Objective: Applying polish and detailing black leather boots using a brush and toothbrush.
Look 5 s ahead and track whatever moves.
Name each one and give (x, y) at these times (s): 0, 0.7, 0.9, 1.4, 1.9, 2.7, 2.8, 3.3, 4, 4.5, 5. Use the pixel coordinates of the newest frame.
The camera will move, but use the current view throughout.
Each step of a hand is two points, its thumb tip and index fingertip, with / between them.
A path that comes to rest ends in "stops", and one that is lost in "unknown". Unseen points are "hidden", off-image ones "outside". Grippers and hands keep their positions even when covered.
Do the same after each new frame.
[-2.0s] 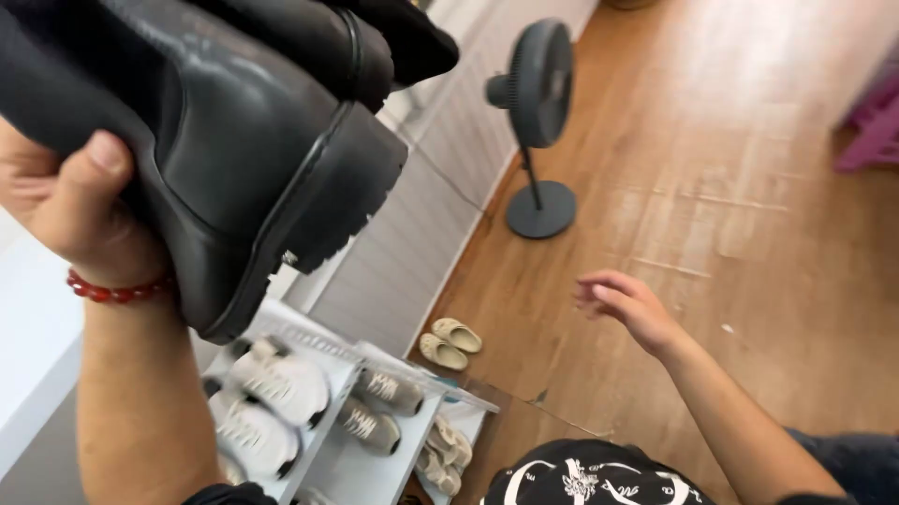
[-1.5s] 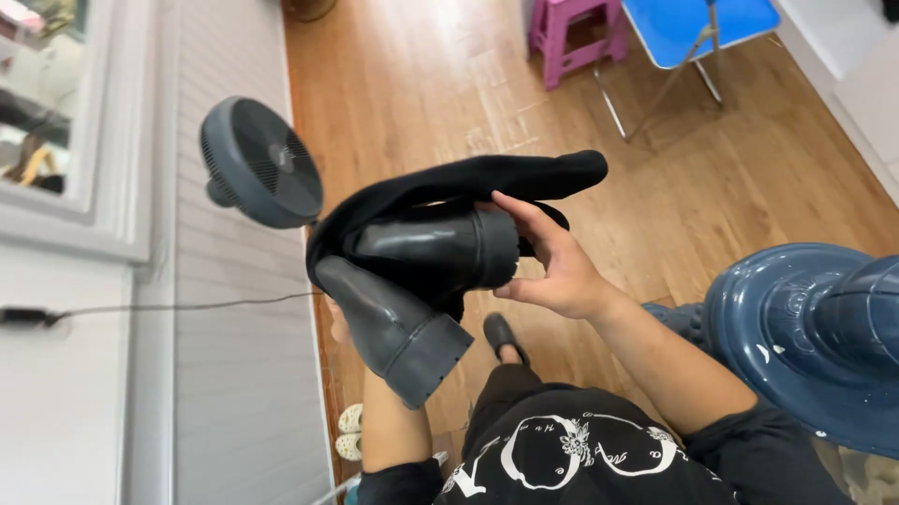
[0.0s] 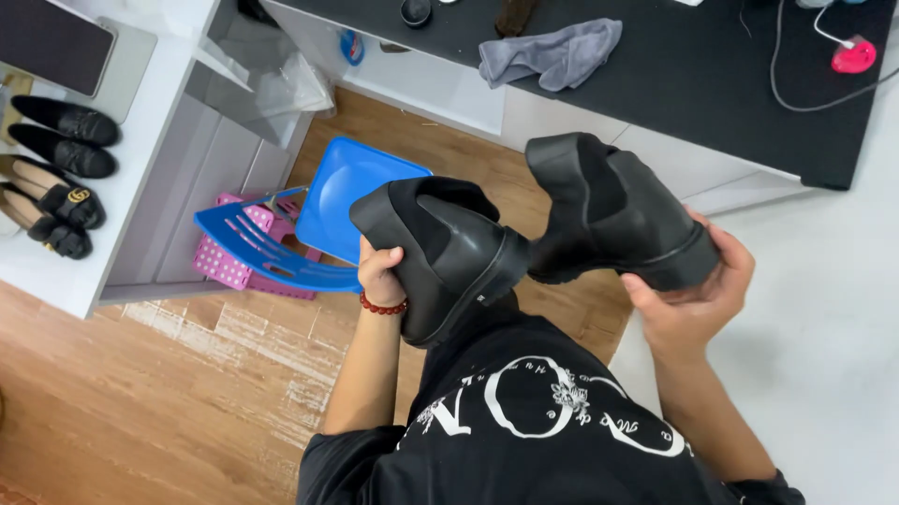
tall black leather boot: (452, 264) outside outside outside outside outside outside outside (333, 78) (357, 89) (358, 85)
tall black leather boot: (625, 210) (728, 67) (717, 68) (753, 46) (737, 79) (599, 68) (599, 68) (599, 68) (599, 68) hidden hidden
left hand: (394, 252)/(395, 196) outside outside outside outside outside outside outside (323, 98)/(281, 58) (334, 100)/(311, 63) (308, 118)/(326, 113)
right hand: (626, 277)/(710, 237) (829, 77)/(804, 58) (840, 73)/(811, 60) (802, 48)/(769, 43) (792, 120)/(786, 122) (428, 136)/(442, 136) (432, 131)/(445, 129) (445, 121)/(453, 116) (345, 93)/(349, 44) (363, 105)/(363, 67) (373, 109)/(377, 78)

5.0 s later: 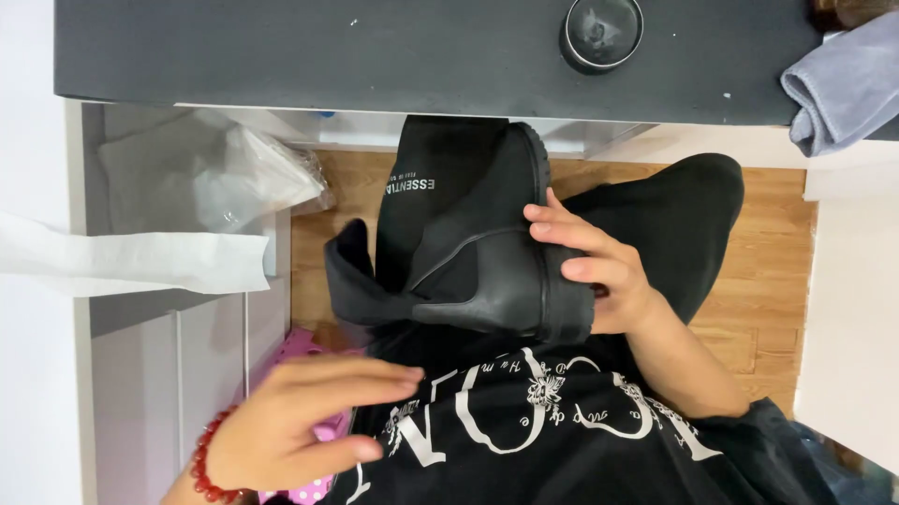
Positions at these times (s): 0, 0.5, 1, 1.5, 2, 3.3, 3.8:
tall black leather boot: (485, 274) (507, 279) (477, 248) (462, 231) (455, 203) (456, 65) (458, 91)
left hand: (385, 414)/(407, 358) (504, 231)/(495, 155) (467, 274)/(458, 190) (447, 286)/(428, 160) (447, 248)/(459, 149) (455, 27)/outside (469, 45)/(442, 13)
right hand: (547, 319)/(573, 259) (565, 332)/(585, 290) (543, 303)/(568, 242) (534, 324)/(535, 302) (579, 283)/(583, 281) (592, 80)/(611, 12) (573, 227)/(617, 47)

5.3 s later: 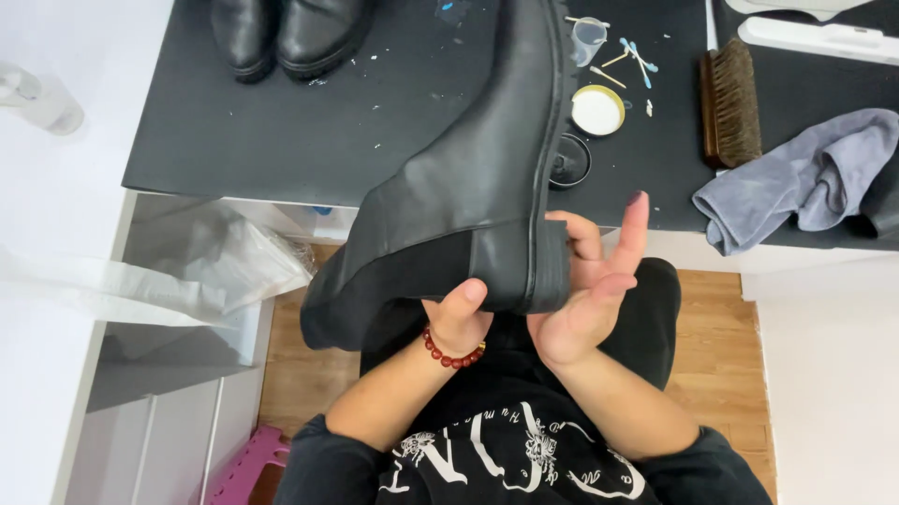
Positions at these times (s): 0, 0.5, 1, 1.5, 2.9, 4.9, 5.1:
tall black leather boot: (471, 189) (463, 216) (466, 217) (466, 213) (451, 202) (398, 157) (401, 166)
left hand: (481, 313)/(463, 225) (464, 306)/(461, 245) (459, 315)/(459, 246) (452, 312)/(452, 243) (431, 288)/(423, 231) (404, 237)/(378, 194) (397, 251)/(386, 205)
right hand: (641, 282)/(639, 203) (552, 358)/(550, 268) (559, 362)/(540, 279) (557, 370)/(534, 288) (637, 247)/(589, 226) (861, 43)/(870, 27) (658, 155)/(661, 143)

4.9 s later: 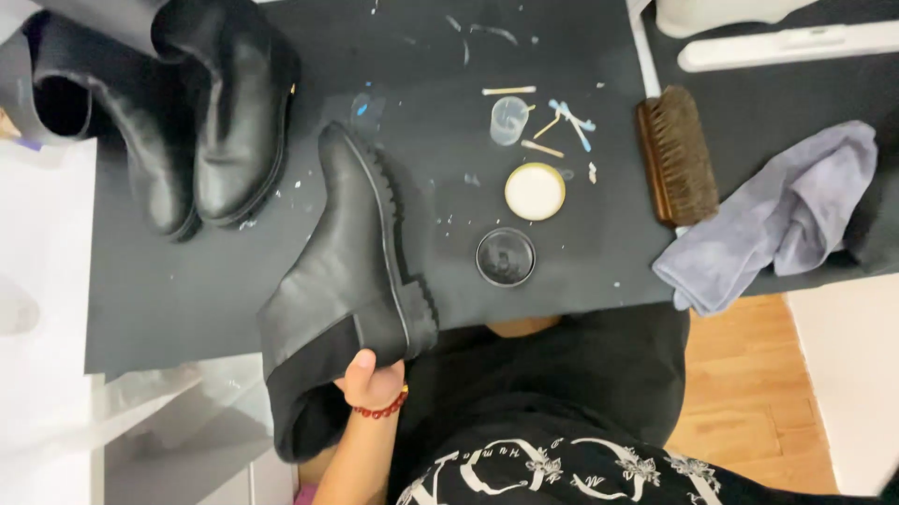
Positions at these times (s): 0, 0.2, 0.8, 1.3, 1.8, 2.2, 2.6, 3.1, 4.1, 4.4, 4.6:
tall black leather boot: (344, 274) (345, 290) (356, 287) (353, 295) (366, 314) (388, 331) (384, 329) (382, 322) stops
yellow toothbrush: hidden (577, 249) (523, 259) (527, 269) (512, 411) (484, 435) (504, 407) (520, 384) (509, 358) (513, 376) (504, 371)
left hand: (365, 357)/(332, 316) (355, 382)/(337, 334) (374, 376)/(350, 327) (368, 375)/(345, 324) (356, 406)/(376, 356) (363, 433)/(361, 366) (362, 436)/(385, 370) (358, 429)/(373, 356) (365, 422)/(351, 357) (363, 424)/(355, 362) (364, 428)/(349, 356)
right hand: (788, 130)/(793, 114) (597, 253)/(597, 242) (537, 279)/(529, 266) (542, 289)/(536, 274) (527, 402)/(518, 388) (514, 389)/(499, 383) (520, 401)/(508, 402) (532, 390)/(526, 381) (523, 369)/(511, 353) (520, 382)/(518, 363) (522, 376)/(525, 362)

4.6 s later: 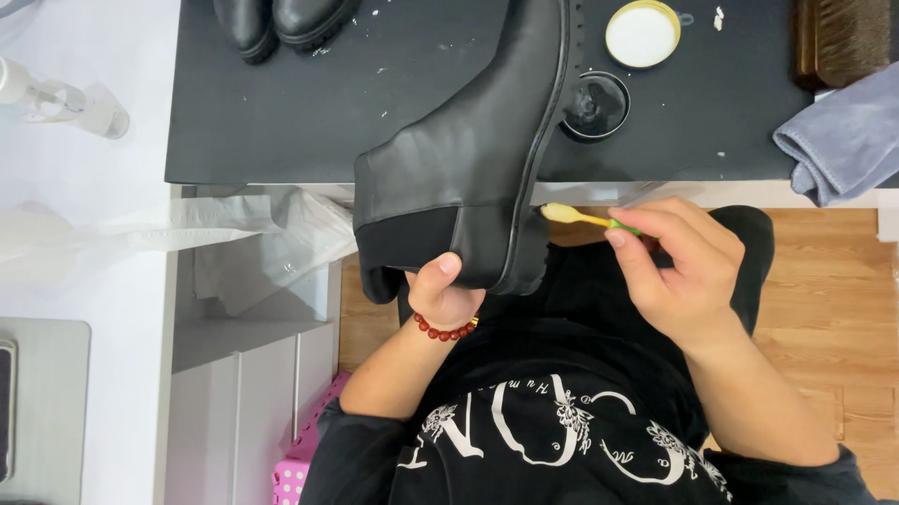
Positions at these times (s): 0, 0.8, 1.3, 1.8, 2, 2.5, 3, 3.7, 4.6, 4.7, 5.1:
tall black leather boot: (466, 161) (430, 128) (436, 132) (440, 156) (448, 162) (431, 154) (420, 133) (413, 119) (420, 139) (429, 147) (440, 171)
yellow toothbrush: (596, 220) (567, 265) (585, 244) (565, 309) (579, 219) (572, 279) (583, 285) (579, 254) (585, 236) (565, 283) (569, 292)
left hand: (441, 262)/(433, 195) (439, 203)/(402, 138) (441, 212)/(432, 162) (437, 263)/(421, 203) (438, 269)/(426, 211) (415, 275)/(402, 206) (407, 252)/(442, 202) (411, 196)/(403, 144) (426, 230)/(446, 210) (426, 238)/(423, 201) (417, 290)/(435, 232)
right hand: (614, 228)/(622, 210) (594, 246)/(605, 238) (623, 227)/(640, 219) (595, 271)/(608, 255) (619, 217)/(633, 203) (596, 254)/(609, 237) (580, 300)/(587, 282) (600, 248)/(609, 237) (610, 252)/(615, 239) (610, 244)/(624, 228) (591, 268)/(602, 253)

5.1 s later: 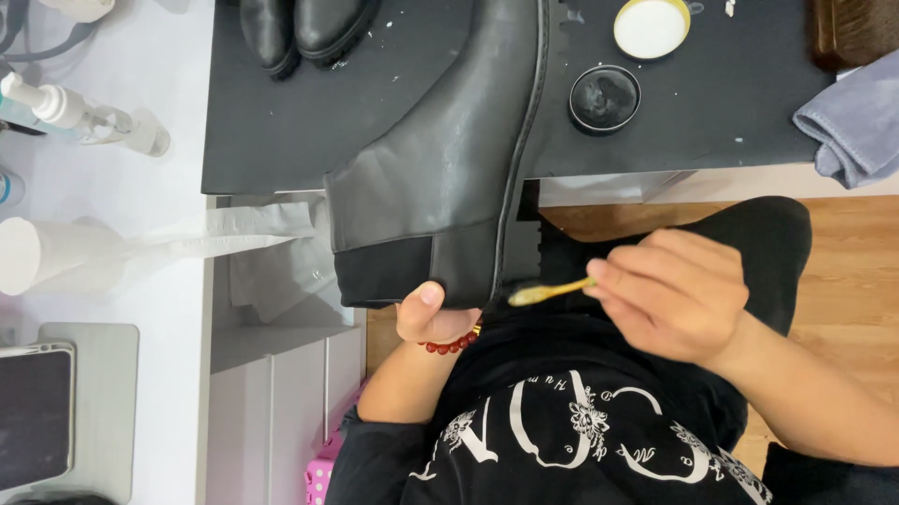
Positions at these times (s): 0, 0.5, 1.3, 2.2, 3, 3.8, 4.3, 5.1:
tall black leather boot: (442, 175) (453, 197) (459, 194) (447, 190) (460, 199) (446, 172) (443, 158) (445, 151)
yellow toothbrush: (567, 288) (577, 298) (565, 320) (577, 265) (578, 293) (575, 307) (588, 282) (594, 270)
left hand: (425, 291)/(441, 235) (427, 313)/(464, 219) (426, 300)/(454, 211) (405, 286)/(440, 192) (449, 315)/(450, 229) (450, 270)/(424, 208) (444, 238)/(428, 187) (442, 208)/(451, 183)
right hand: (590, 263)/(598, 247) (603, 271)/(618, 257) (589, 297)/(595, 279) (591, 260)/(603, 246) (600, 284)/(606, 268) (612, 275)/(617, 263) (626, 256)/(635, 248) (621, 254)/(630, 249)

